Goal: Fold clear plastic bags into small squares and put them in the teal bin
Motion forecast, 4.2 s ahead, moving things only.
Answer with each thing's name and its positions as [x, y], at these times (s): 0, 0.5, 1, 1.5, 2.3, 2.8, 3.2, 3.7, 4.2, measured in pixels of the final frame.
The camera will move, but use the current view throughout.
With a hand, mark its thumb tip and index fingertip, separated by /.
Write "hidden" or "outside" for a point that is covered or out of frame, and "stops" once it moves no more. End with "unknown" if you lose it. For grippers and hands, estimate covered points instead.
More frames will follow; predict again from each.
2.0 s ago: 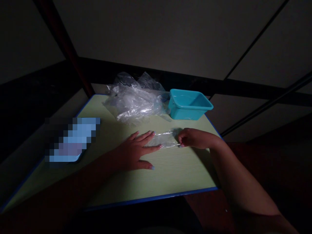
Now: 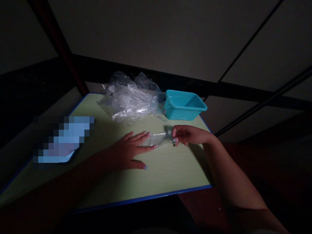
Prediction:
right hand: [175, 143]/[175, 139] [177, 146]/[179, 138] [175, 142]/[179, 140] [173, 130]/[177, 131] [176, 146]/[178, 144] [179, 144]/[181, 146] [176, 143]/[179, 146] [174, 145]/[179, 146] [177, 142]/[179, 147]

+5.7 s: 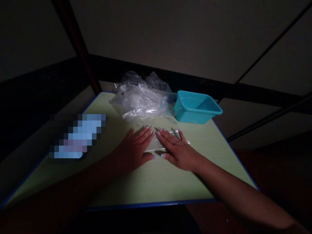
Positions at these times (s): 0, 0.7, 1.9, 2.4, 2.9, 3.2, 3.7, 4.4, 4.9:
left hand: [153, 153]/[154, 134] [151, 145]/[153, 130] [136, 137]/[132, 136] [137, 137]/[133, 135] [139, 138]/[133, 137] [138, 142]/[132, 138] [141, 136]/[134, 138] [140, 141]/[135, 139] [137, 132]/[134, 131]
right hand: [161, 155]/[157, 135] [162, 148]/[165, 128] unknown

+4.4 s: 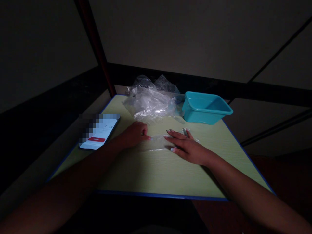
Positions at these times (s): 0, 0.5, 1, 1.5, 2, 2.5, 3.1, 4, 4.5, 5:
left hand: [149, 139]/[145, 136] [147, 130]/[144, 130] [150, 141]/[145, 138] [150, 139]/[146, 138] [149, 137]/[145, 137] [148, 138]/[145, 140] [147, 140]/[144, 141] [148, 138]/[140, 140] [148, 141]/[139, 141] [152, 138]/[147, 135]
right hand: [172, 149]/[165, 139] [173, 135]/[172, 133] [178, 141]/[178, 140] [174, 141]/[174, 140] [175, 137]/[175, 138] [174, 139]/[175, 141] [174, 140]/[176, 143] [175, 141]/[175, 140] [176, 142]/[173, 139] [176, 142]/[173, 138]

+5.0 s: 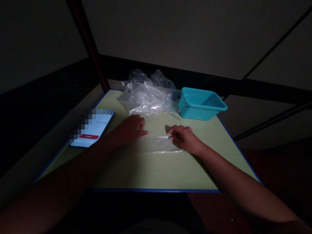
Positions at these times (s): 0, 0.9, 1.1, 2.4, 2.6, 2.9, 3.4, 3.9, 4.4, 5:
clear plastic bag strip: [158, 144] [162, 147] [158, 144] [165, 147] [164, 145] [161, 142] [163, 137] [164, 135] [159, 133] [160, 136]
left hand: [148, 134]/[143, 131] [162, 156]/[170, 139] [153, 127]/[156, 122] [174, 176]/[166, 141] [172, 167]/[163, 138] [163, 160]/[154, 135] [161, 146]/[161, 129] [153, 138]/[157, 127] [149, 134]/[151, 122] [154, 142]/[159, 131]
right hand: [172, 139]/[169, 135] [170, 146]/[164, 130] [167, 158]/[161, 134] [167, 175]/[156, 145] [167, 167]/[157, 141] [165, 159]/[158, 138] [164, 162]/[157, 137] [165, 176]/[160, 142] [166, 165]/[163, 139] [167, 166]/[163, 140]

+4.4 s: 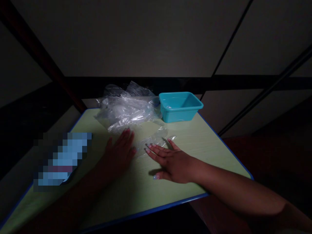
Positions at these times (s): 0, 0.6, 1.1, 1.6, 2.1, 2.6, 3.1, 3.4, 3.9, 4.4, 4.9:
clear plastic bag strip: [142, 146] [144, 148] [143, 146] [145, 144] [144, 149] [146, 147] [147, 148] [146, 147] [148, 148] stops
left hand: [133, 149]/[134, 135] [140, 156]/[144, 142] [139, 156]/[141, 142] [139, 155]/[142, 142] [144, 167]/[150, 154] [145, 169]/[152, 153] [146, 169]/[151, 151] [145, 170]/[151, 151] [144, 170]/[151, 149] [150, 171]/[155, 150] [152, 171]/[158, 150]
right hand: [153, 180]/[147, 151] [153, 181]/[147, 152] [153, 169]/[149, 145] [158, 150]/[164, 132] [149, 168]/[142, 144] [154, 151]/[148, 135] [162, 142]/[160, 128] [165, 132]/[164, 130] [162, 138]/[166, 136] [162, 135]/[163, 135] [165, 137]/[163, 138]

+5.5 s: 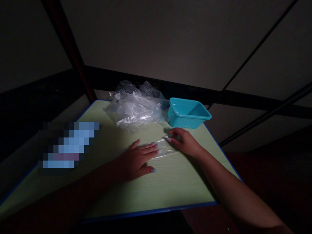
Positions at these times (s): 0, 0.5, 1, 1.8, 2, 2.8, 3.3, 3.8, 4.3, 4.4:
right hand: [169, 140]/[168, 135] [167, 139]/[170, 138] [166, 140]/[168, 139] [170, 139]/[169, 142] [171, 139]/[168, 141] [172, 143]/[168, 145] [178, 141]/[168, 144] [175, 145]/[165, 144] [167, 146]/[161, 134] [170, 139]/[166, 133]

